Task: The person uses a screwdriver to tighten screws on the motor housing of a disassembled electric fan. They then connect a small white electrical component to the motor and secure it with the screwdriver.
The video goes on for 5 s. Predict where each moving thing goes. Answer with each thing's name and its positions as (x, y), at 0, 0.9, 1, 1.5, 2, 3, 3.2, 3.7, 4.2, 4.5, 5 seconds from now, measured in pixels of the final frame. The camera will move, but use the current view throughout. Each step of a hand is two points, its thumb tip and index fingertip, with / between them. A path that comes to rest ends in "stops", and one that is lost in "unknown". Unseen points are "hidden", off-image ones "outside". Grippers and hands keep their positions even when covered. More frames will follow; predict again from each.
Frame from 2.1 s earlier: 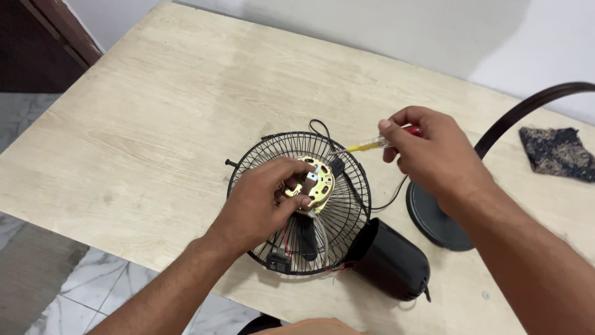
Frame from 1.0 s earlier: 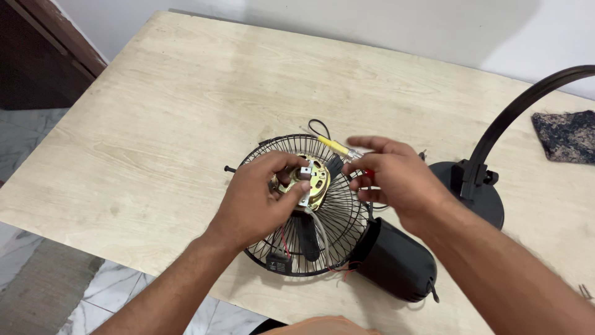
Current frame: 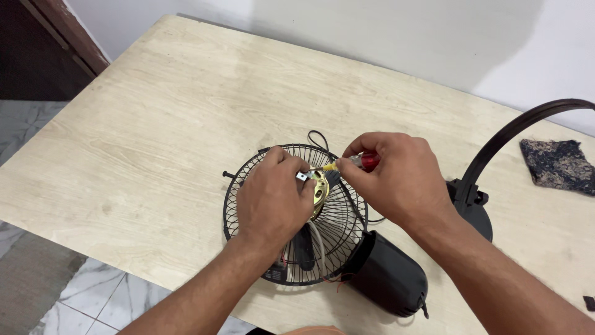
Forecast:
yellow and red screwdriver: (344, 165) (326, 149) (323, 151) (330, 155) (335, 155) (377, 183) (365, 187) (372, 209) (375, 203) (376, 206) (361, 224)
small silver metal bracket: (303, 176) (303, 175) (305, 174) (304, 174) (298, 172) (293, 191) (296, 194) (301, 224) (303, 218) (302, 217) (310, 240)
left hand: (314, 183)/(305, 172) (319, 179)/(311, 173) (319, 179)/(310, 173) (319, 180)/(312, 174) (313, 177)/(309, 171) (309, 192)/(305, 183) (311, 200)/(310, 192) (315, 228)/(313, 215) (316, 222)/(315, 209) (315, 221)/(316, 210) (325, 242)/(320, 229)
right hand: (344, 166)/(352, 161) (322, 153)/(330, 131) (317, 158)/(313, 135) (330, 163)/(328, 153) (341, 157)/(327, 151) (352, 190)/(350, 194) (338, 191)/(339, 194) (344, 212)/(340, 210) (349, 212)/(342, 209) (349, 211)/(343, 214) (331, 234)/(325, 238)

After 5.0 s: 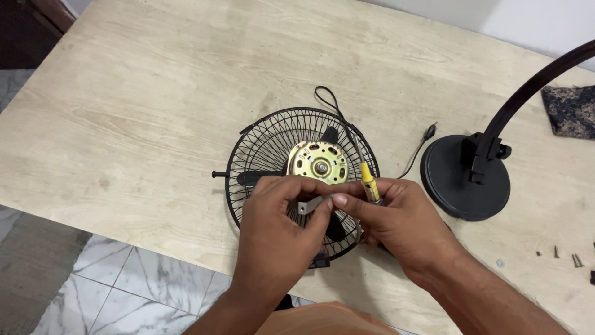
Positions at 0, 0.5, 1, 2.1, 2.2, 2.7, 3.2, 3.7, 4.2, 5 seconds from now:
yellow and red screwdriver: (369, 183) (377, 176) (384, 169) (389, 171) (388, 173) (382, 145) (366, 135) (362, 127) (356, 115) (361, 127)
small silver metal bracket: (313, 204) (314, 195) (321, 196) (331, 200) (331, 203) (316, 165) (320, 168) (311, 166) (305, 152) (315, 142)
fan motor with black wire grille: (304, 184) (301, 181) (300, 186) (301, 186) (301, 185) (292, 183) (291, 177) stops
left hand: (330, 205)/(324, 192) (289, 159)/(288, 143) (291, 171)/(287, 160) (290, 170)/(287, 157) (290, 170)/(288, 157) (321, 158)/(313, 135) (342, 185)/(323, 165) (338, 168)/(321, 161) (322, 142)/(313, 138) (330, 154)/(320, 143)
right hand: (336, 196)/(330, 200) (342, 194)/(337, 187) (351, 187)/(345, 183) (358, 189)/(352, 185) (359, 190)/(352, 187) (351, 164)/(348, 161) (341, 155)/(340, 155) (340, 153)/(342, 154) (335, 142)/(340, 143) (338, 144)/(339, 150)

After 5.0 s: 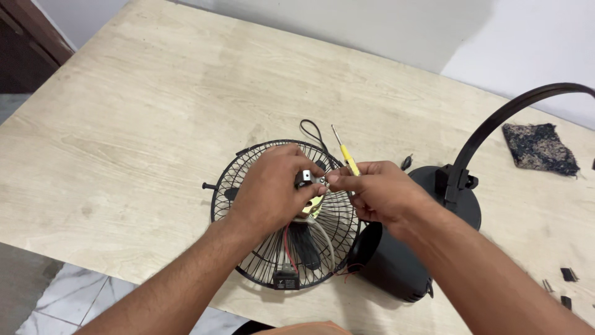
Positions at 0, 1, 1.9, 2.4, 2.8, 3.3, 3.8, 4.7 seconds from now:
yellow and red screwdriver: (352, 166) (359, 171) (348, 162) (341, 159) (336, 159) (341, 163) (347, 169) (347, 167)
right hand: (331, 180)/(332, 186) (369, 178)/(356, 165) (359, 158)/(360, 145) (343, 151)/(355, 142) (327, 136)/(372, 159) (348, 166)/(345, 156) (351, 164)/(356, 151) (350, 177)/(350, 164)

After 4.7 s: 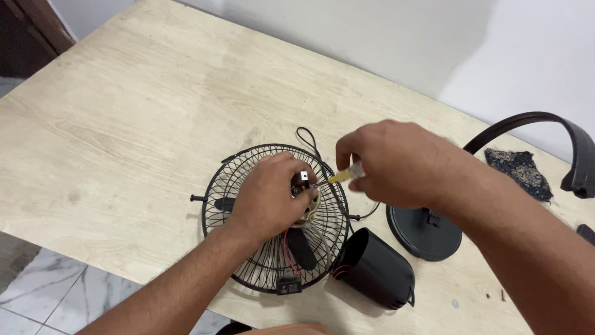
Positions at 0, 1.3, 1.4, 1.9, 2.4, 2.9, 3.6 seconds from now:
yellow and red screwdriver: (347, 174) (337, 173) (338, 171) (350, 175) (349, 179) (344, 171) (355, 228)
small silver metal bracket: (306, 178) (309, 183) (309, 182) (316, 191) (318, 189) (305, 168) (318, 220)
fan motor with black wire grille: (276, 216) (277, 218) (278, 218) (277, 216) (279, 218) (282, 216) (287, 230)
left hand: (314, 193)/(307, 184) (319, 198)/(310, 187) (319, 198)/(311, 187) (322, 206)/(316, 191) (325, 205)/(314, 194) (318, 186)/(309, 159) (331, 263)/(318, 195)
right hand: (350, 184)/(349, 171) (342, 169)/(345, 167) (339, 169)/(347, 169) (350, 181)/(351, 172) (354, 183)/(357, 177) (346, 171)/(355, 174) (365, 250)/(364, 238)

